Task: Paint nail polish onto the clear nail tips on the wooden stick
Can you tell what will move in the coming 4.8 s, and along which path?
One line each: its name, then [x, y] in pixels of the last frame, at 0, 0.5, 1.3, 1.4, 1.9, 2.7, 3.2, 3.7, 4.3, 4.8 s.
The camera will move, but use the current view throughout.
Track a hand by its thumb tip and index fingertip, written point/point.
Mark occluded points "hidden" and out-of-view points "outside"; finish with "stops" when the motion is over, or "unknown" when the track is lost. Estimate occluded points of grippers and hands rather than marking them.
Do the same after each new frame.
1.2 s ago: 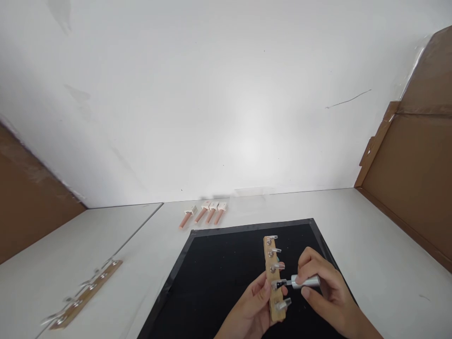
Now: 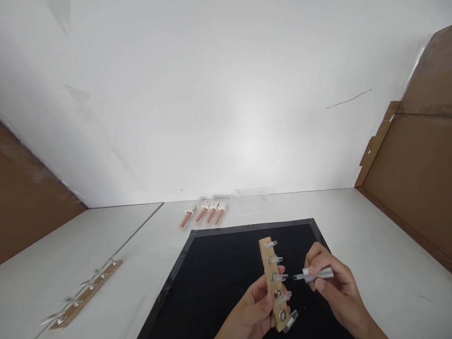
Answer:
left hand: [275, 292]/[283, 272] [280, 300]/[288, 276] [277, 304]/[286, 278] [276, 303]/[286, 278] [279, 303]/[287, 277] [282, 303]/[288, 276] [279, 305]/[286, 277] [282, 307]/[290, 282] [280, 308]/[287, 280] [281, 301]/[288, 278]
right hand: [317, 278]/[310, 280] [313, 287]/[303, 287] [314, 279]/[306, 284] [314, 278]/[306, 283] [309, 273]/[304, 277] [301, 267]/[310, 283] [304, 262]/[315, 279] [301, 265]/[308, 282] [302, 260]/[314, 275] [309, 263]/[306, 274]

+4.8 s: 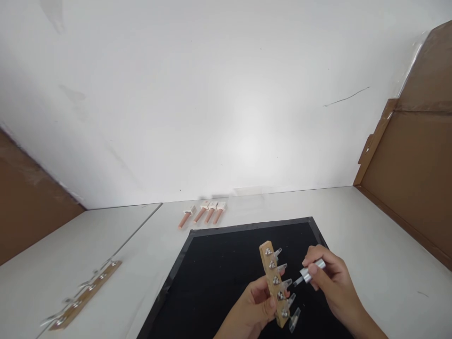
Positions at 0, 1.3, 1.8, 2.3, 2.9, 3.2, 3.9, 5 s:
silver nail polish brush cap: [311, 270] [307, 269] [308, 270] [305, 271] [311, 263] [313, 262] [314, 261] [318, 252]
left hand: [279, 298]/[286, 275] [276, 296]/[282, 270] [273, 292]/[280, 269] [277, 290]/[281, 266] [273, 293]/[281, 270] [280, 301]/[287, 281] [281, 304]/[290, 289] [275, 283]/[287, 276]
right hand: [306, 260]/[304, 271] [301, 262]/[302, 271] [305, 267]/[300, 269] [300, 270]/[298, 272] [307, 256]/[306, 267] [310, 257]/[304, 261] [309, 251]/[307, 264] [311, 240]/[314, 256]

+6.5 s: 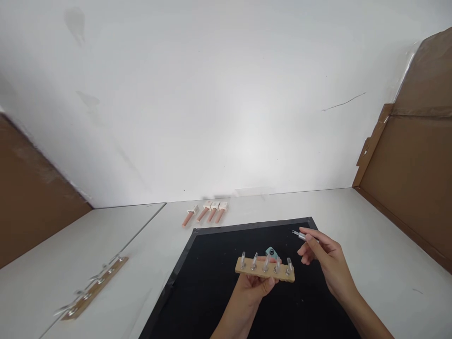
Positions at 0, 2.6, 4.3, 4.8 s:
left hand: [276, 274]/[273, 261] outside [303, 318]/[299, 298] [313, 331]/[307, 307]

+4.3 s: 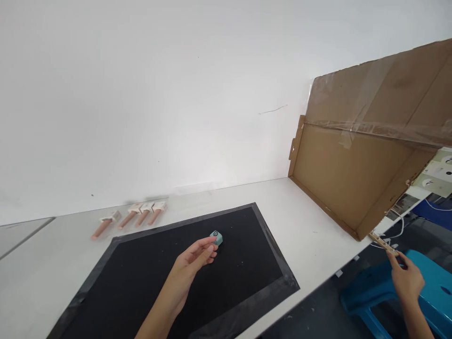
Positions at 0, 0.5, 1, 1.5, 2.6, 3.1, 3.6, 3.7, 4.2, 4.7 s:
wooden stick with clear nail tips: outside outside outside outside [68, 246] [221, 252] [211, 243] stops
silver nail polish brush cap: hidden hidden hidden [275, 248] [267, 231] [229, 195] [222, 203] [222, 203] [218, 204] [215, 209]
left hand: [214, 243]/[217, 238] [218, 245]/[220, 240] [186, 247]/[190, 241] [16, 304]/outside [48, 261]/[14, 258] [205, 262]/[210, 238] [179, 253]/[195, 238] [177, 243]/[189, 233] [193, 228]/[204, 217] [196, 230]/[201, 223]
right hand: [387, 249]/[392, 254] [381, 245]/[384, 242] unknown

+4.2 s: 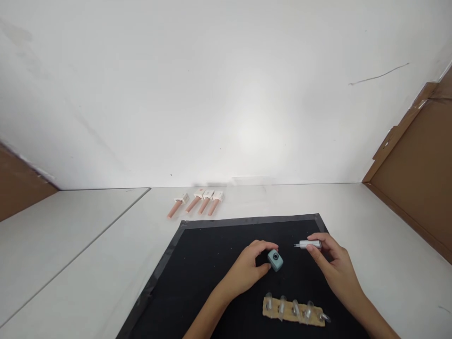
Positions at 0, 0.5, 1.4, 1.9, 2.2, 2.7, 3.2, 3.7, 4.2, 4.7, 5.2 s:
silver nail polish brush cap: [309, 244] [306, 254] [326, 248] [333, 268] [326, 286] [312, 282] [325, 254] [322, 258] [325, 251] [326, 251] [332, 256]
teal nail polish bottle: [275, 260] [277, 263] [276, 250] [284, 269] [286, 273] [289, 277] [289, 272] [290, 272] [289, 272] [283, 264] [277, 264]
left hand: [265, 266]/[279, 249] [270, 272]/[276, 260] [265, 257]/[273, 257] [276, 276]/[282, 271] [277, 281]/[286, 274] [282, 283]/[290, 278] [284, 282]/[289, 275] [286, 283]/[291, 274] [286, 282]/[289, 276] [283, 273]/[282, 263] [262, 273]/[268, 257]
right hand: [307, 242]/[307, 244] [305, 253]/[301, 253] [330, 242]/[320, 246] [333, 268]/[330, 266] [327, 283]/[318, 289] [313, 277]/[307, 285] [329, 244]/[320, 253] [324, 247]/[316, 255] [329, 244]/[319, 247] [330, 243]/[320, 248] [339, 248]/[327, 252]

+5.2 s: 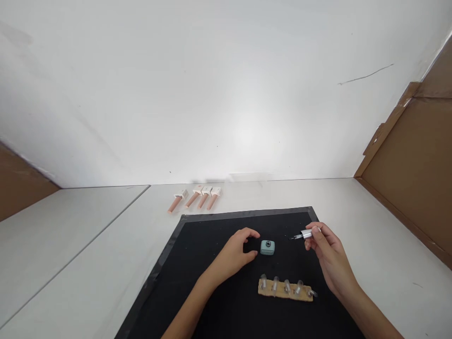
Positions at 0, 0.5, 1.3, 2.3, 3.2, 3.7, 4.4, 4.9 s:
wooden stick with clear nail tips: [285, 290] [290, 297] [289, 287] [290, 286] [289, 267] [272, 281] [275, 317] [271, 315]
silver nail polish brush cap: [310, 233] [336, 243] [336, 273] [335, 278] [358, 245] [343, 297] [333, 319] [336, 322]
left hand: [254, 252]/[260, 240] [262, 316]/[267, 290] [271, 312]/[267, 301] [272, 309]/[268, 297] [275, 269]/[268, 265] [268, 252]/[276, 256] [300, 282]/[304, 296] [293, 285]/[307, 315]
right hand: [314, 225]/[307, 232] [340, 233]/[331, 240] [324, 250]/[334, 271] [322, 255]/[334, 275] [363, 227]/[354, 243] [317, 268]/[339, 287] [303, 304]/[290, 287] [313, 310]/[302, 295]

